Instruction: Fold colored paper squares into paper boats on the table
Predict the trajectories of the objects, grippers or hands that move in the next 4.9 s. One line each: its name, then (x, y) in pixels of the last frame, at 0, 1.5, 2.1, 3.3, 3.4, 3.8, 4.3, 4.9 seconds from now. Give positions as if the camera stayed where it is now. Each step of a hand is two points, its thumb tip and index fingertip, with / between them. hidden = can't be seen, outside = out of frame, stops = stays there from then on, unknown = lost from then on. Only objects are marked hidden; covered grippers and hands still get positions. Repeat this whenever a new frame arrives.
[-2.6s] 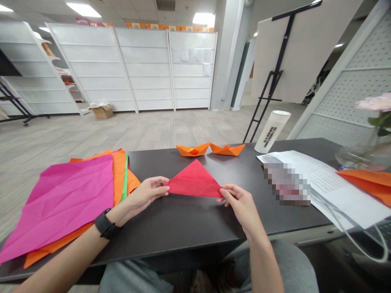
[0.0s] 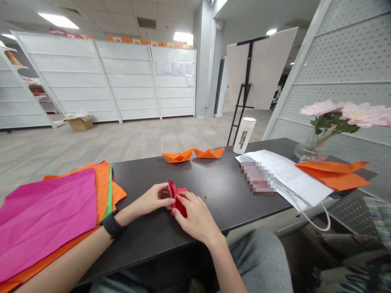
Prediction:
red origami paper: (177, 199) (179, 193) (183, 202) (183, 202) (184, 203) (184, 204) (183, 208) (180, 204)
left hand: (176, 201)/(179, 195) (165, 188)/(162, 188) (163, 195)/(161, 194) (172, 215)/(178, 208) (173, 213)/(178, 208) (171, 196)/(175, 191) (177, 210)/(186, 204) (173, 199)/(178, 184)
right hand: (174, 211)/(173, 200) (193, 192)/(194, 187) (198, 192)/(196, 186) (195, 209)/(184, 203) (195, 209)/(185, 203) (197, 197)/(191, 185) (187, 207)/(177, 195) (197, 211)/(189, 203)

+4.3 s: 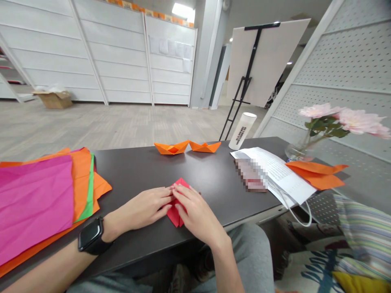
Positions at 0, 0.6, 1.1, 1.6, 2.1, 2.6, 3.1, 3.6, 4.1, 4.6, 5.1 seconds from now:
red origami paper: (177, 205) (173, 201) (167, 193) (172, 191) (170, 194) (174, 190) (173, 194) (172, 194) (169, 188) (165, 184) (171, 202)
left hand: (170, 207)/(180, 201) (166, 195)/(172, 179) (160, 189)/(155, 187) (156, 193)/(164, 192) (158, 194)/(162, 192) (158, 207)/(172, 202) (152, 207)/(159, 206) (156, 202)/(162, 202) (159, 185)/(151, 177) (167, 187)/(163, 189) (159, 195)/(162, 192)
right hand: (181, 205)/(171, 192) (192, 209)/(184, 200) (167, 211)/(172, 181) (188, 197)/(176, 192) (185, 196)/(180, 191) (170, 217)/(165, 195) (191, 208)/(185, 198) (188, 203)/(180, 190) (179, 196)/(172, 197) (172, 196)/(172, 183) (185, 196)/(176, 191)

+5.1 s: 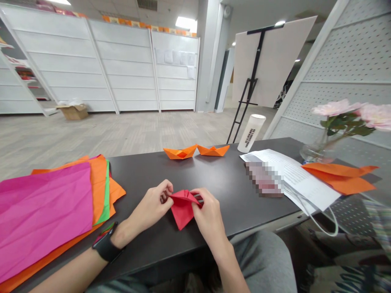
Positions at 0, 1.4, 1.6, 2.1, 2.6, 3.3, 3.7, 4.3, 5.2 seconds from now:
left hand: (171, 200)/(173, 197) (173, 209)/(182, 204) (174, 212)/(182, 207) (173, 219)/(183, 217) (170, 231)/(188, 218) (168, 230)/(183, 216) (167, 233)/(183, 219) (177, 204)/(178, 192) (178, 203)/(175, 187)
right hand: (196, 201)/(187, 196) (192, 211)/(179, 196) (192, 209)/(179, 199) (190, 213)/(179, 208) (194, 212)/(181, 204) (186, 222)/(180, 205) (191, 232)/(183, 215) (196, 218)/(189, 216) (193, 201)/(187, 197)

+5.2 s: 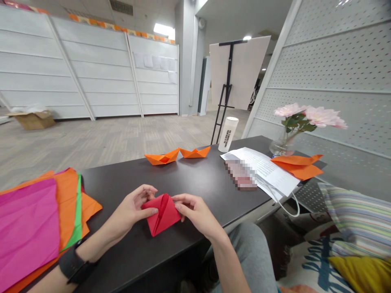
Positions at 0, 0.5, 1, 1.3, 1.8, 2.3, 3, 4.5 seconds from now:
red origami paper: (162, 214) (161, 212) (162, 216) (160, 221) (166, 217) (167, 204) (169, 189) (168, 192)
left hand: (159, 209)/(155, 193) (159, 206)/(155, 191) (160, 208)/(156, 193) (156, 199)/(158, 201) (155, 200)/(156, 197) (150, 192)/(153, 196) (149, 188)/(141, 180) (158, 194)/(159, 191)
right hand: (174, 204)/(168, 201) (173, 205)/(166, 207) (174, 212)/(166, 209) (176, 206)/(169, 207) (180, 198)/(176, 201) (185, 190)/(181, 192) (190, 185)/(190, 186) (176, 193)/(181, 189)

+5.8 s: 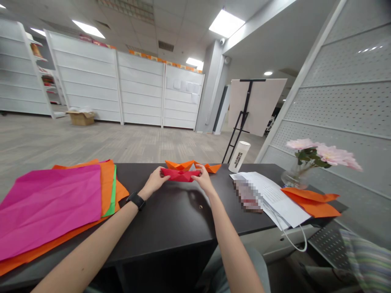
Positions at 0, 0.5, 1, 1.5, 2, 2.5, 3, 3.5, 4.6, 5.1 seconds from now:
magenta paper sheet: (51, 203) (51, 203) (51, 203) (51, 203) (51, 203) (51, 203) (51, 203) (51, 203) hidden (116, 225)
left hand: (171, 175)/(169, 170) (167, 173)/(163, 166) (168, 176)/(164, 167) (166, 178)/(162, 166) (166, 178)/(163, 166) (166, 177)/(162, 166) (166, 177)/(162, 166) (159, 175)/(162, 170) unknown
right hand: (191, 176)/(195, 165) (191, 175)/(192, 168) (191, 175)/(191, 170) (176, 164)/(176, 162) stops

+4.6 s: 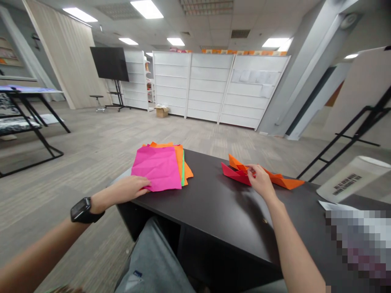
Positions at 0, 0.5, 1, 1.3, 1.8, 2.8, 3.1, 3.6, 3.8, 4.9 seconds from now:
magenta paper sheet: hidden (195, 199) (211, 229) (219, 242) (219, 227) (225, 210) (215, 203) (220, 206) (222, 204) (226, 214)
right hand: (250, 171)/(245, 167) (253, 172)/(247, 167) (256, 172)/(250, 167) (258, 172)/(251, 166) (258, 259)/(239, 230) (244, 244)/(243, 247) (245, 229)/(244, 235) (243, 230)/(247, 208) (244, 228)/(243, 219) (245, 230)/(238, 224)

